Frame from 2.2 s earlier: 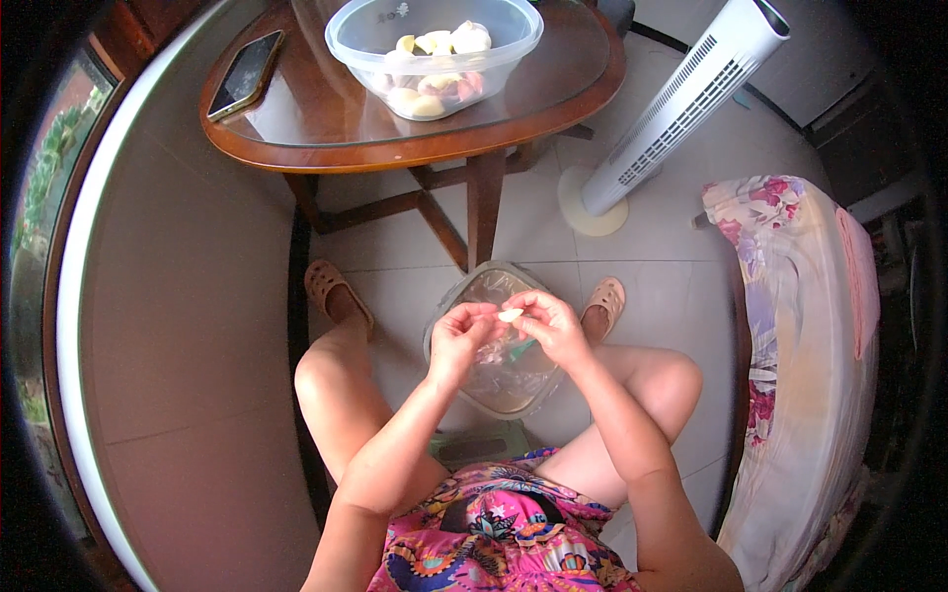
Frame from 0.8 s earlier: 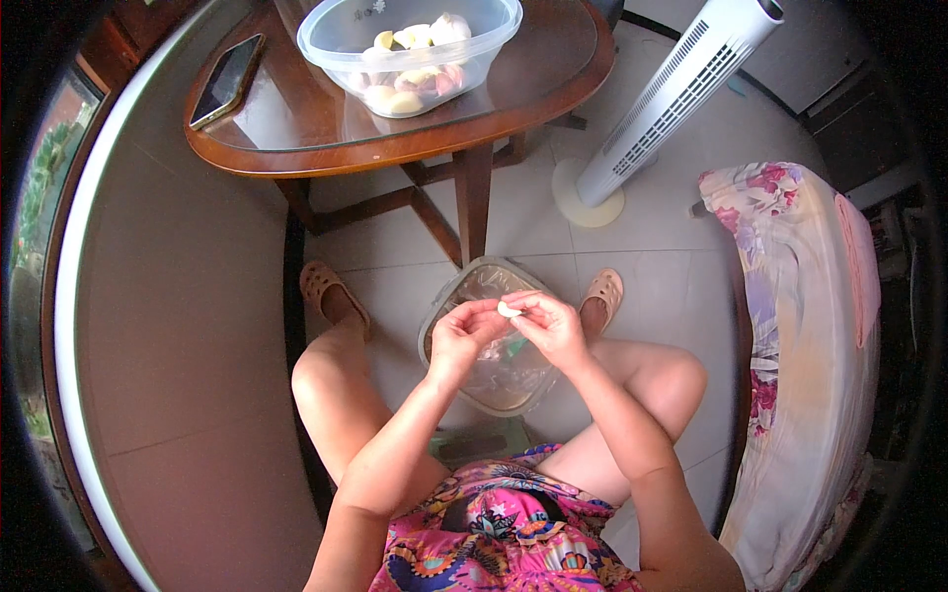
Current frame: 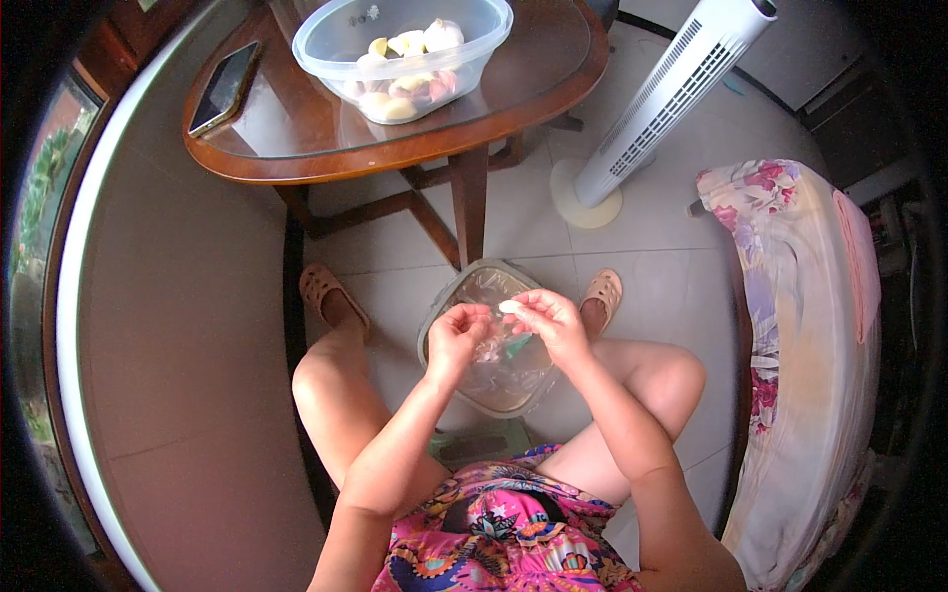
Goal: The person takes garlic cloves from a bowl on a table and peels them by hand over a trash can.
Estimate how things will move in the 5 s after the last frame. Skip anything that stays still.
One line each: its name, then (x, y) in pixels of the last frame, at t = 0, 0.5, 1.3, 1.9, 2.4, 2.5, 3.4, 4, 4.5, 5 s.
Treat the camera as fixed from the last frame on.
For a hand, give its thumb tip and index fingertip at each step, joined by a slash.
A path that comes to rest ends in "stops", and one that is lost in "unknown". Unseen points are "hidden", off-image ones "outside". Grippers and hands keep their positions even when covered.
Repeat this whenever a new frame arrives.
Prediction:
garlic clove: (510, 306) (523, 280) hidden hidden hidden hidden hidden hidden hidden hidden
garlic clove: hidden hidden hidden hidden (425, 22) (464, 73) (498, 327) (476, 329) (495, 324) (502, 332)
left hand: (486, 319)/(488, 311) (500, 345)/(493, 327) unknown
right hand: (518, 309)/(513, 304) (538, 283)/(536, 274) (381, 81)/(373, 68) (444, 105)/(408, 68) (442, 31)/(433, 10) (485, 68)/(477, 51) (503, 332)/(503, 325) (507, 321)/(507, 318) (506, 328)/(503, 335) (510, 340)/(517, 343)

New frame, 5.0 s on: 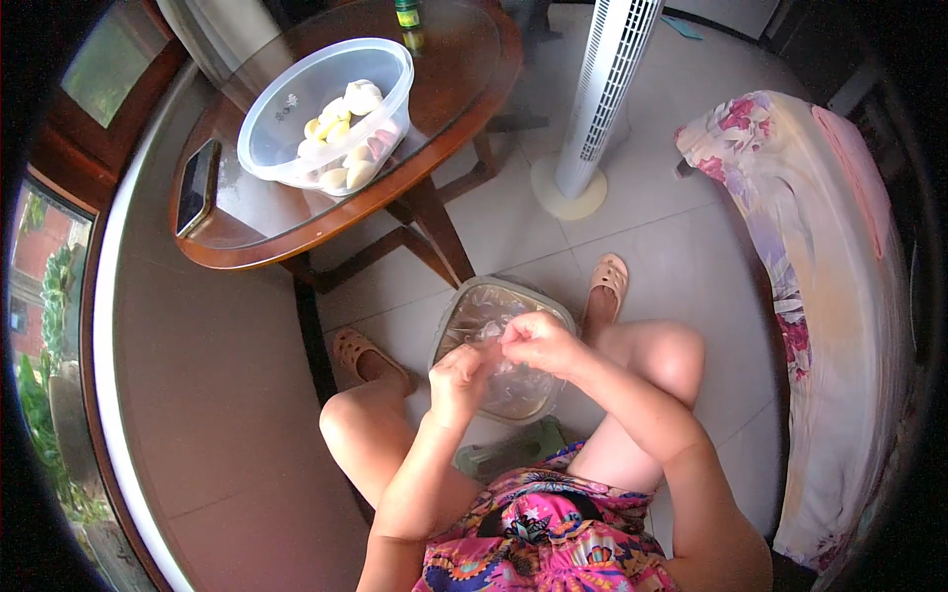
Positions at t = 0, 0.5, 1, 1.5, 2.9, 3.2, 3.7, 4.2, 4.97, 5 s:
left hand: (491, 358)/(492, 354) (484, 345)/(484, 336) (476, 333)/(482, 324) (488, 346)/(491, 332) (482, 340)/(478, 335) (485, 340)/(479, 338) (479, 337)/(485, 328) (492, 344)/(493, 327) (477, 344)/(476, 331) (476, 344)/(476, 331)
right hand: (505, 351)/(512, 352) (501, 343)/(509, 345) (501, 342)/(506, 344) (501, 339)/(504, 339) (496, 342)/(503, 337) (499, 338)/(503, 336) (499, 340)/(501, 335) (498, 340)/(501, 341) (516, 322)/(516, 320) (514, 327)/(516, 324)

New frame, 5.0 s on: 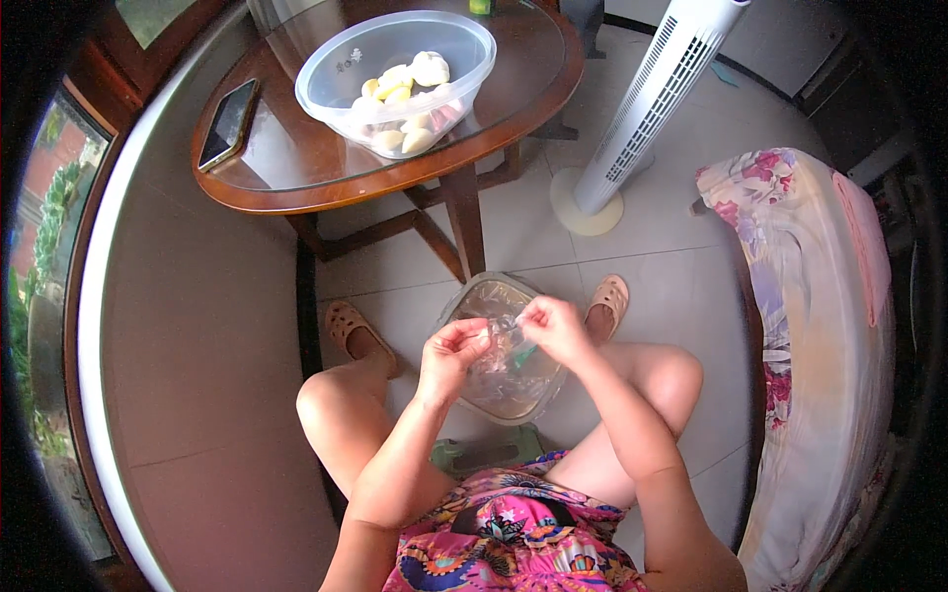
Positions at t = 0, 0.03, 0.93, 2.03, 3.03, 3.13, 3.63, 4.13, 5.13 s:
right hand: (522, 321)/(523, 320) (520, 326)/(521, 324) (503, 334)/(503, 335) (501, 330)/(508, 332) (502, 329)/(502, 325) (501, 331)/(500, 325) (500, 335)/(503, 333) (517, 318)/(519, 321) (510, 324)/(508, 321)

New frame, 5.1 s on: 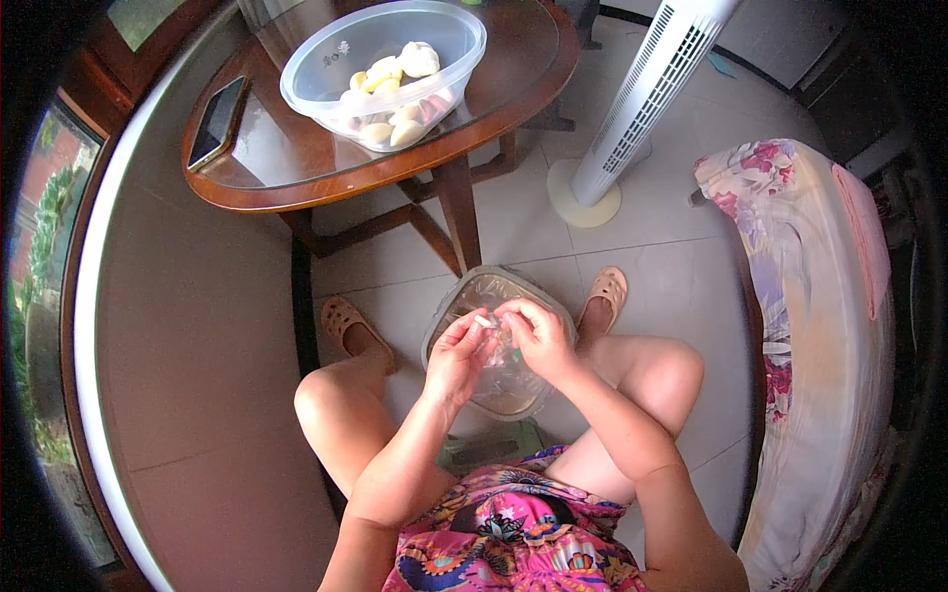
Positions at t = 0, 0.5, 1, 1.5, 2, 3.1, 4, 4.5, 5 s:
left hand: (474, 323)/(482, 312) (484, 331)/(488, 318) (490, 333)/(497, 325) (489, 334)/(496, 325) (487, 334)/(493, 324) (491, 334)/(493, 318) (488, 334)/(493, 336) stops

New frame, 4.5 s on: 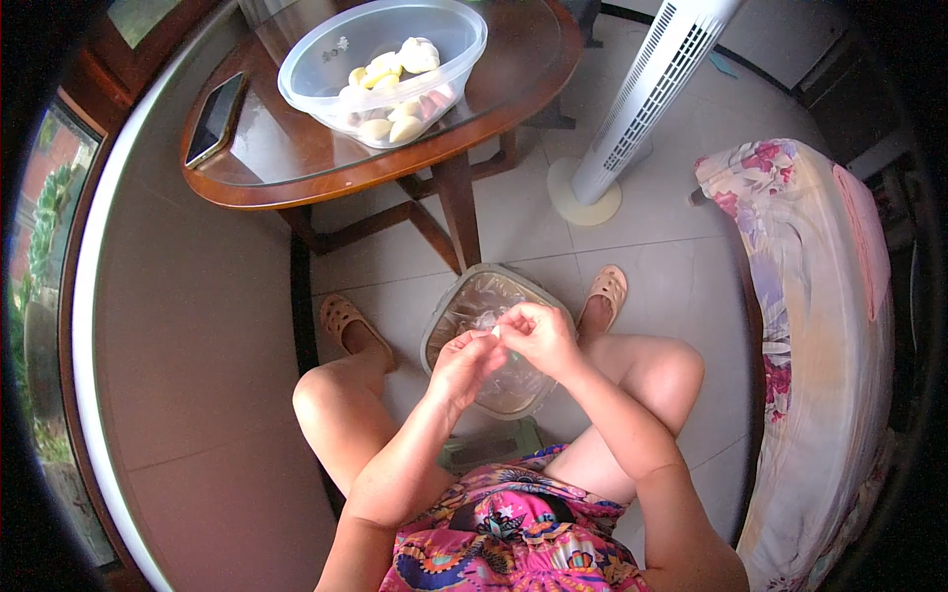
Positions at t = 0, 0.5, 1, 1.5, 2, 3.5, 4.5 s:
left hand: (487, 335)/(494, 337) (482, 330)/(492, 332) (483, 329)/(490, 327) (488, 330)/(496, 318) (482, 325)/(490, 320) (397, 89)/(420, 86) (453, 310)/(453, 295)

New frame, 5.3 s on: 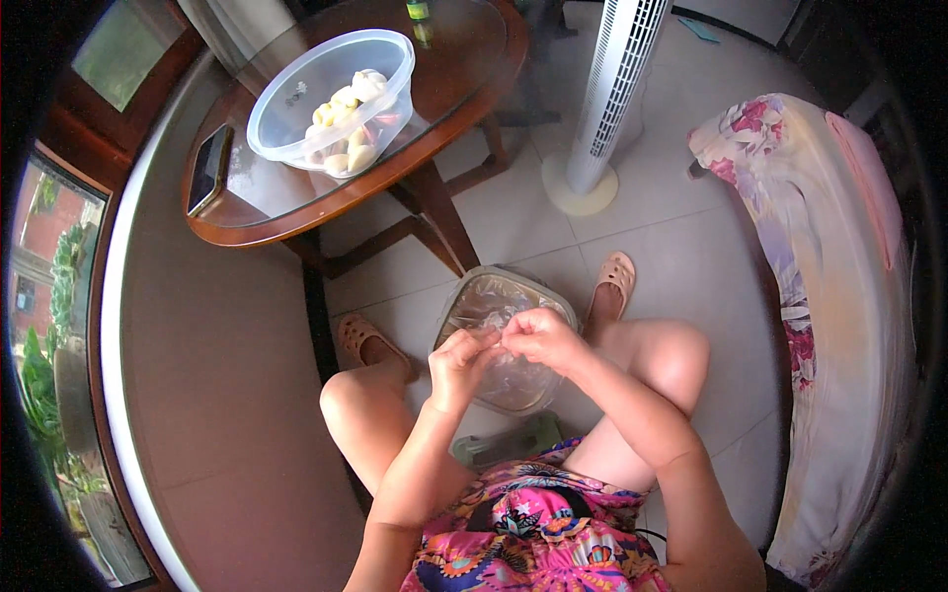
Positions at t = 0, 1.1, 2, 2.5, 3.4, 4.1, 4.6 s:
garlic clove: (499, 340) (473, 321) (484, 325) (480, 320) (495, 333) (484, 329) hidden
left hand: (498, 349)/(491, 338) (471, 322)/(474, 307) (478, 327)/(480, 315) (477, 324)/(476, 310) (481, 327)/(491, 314) (480, 329)/(477, 308) (486, 331)/(485, 321)
right hand: (506, 342)/(512, 348) (501, 324)/(505, 323) (504, 314)/(505, 315) (502, 319)/(501, 320) (503, 324)/(504, 331) (517, 324)/(519, 320) (500, 325)/(496, 320)

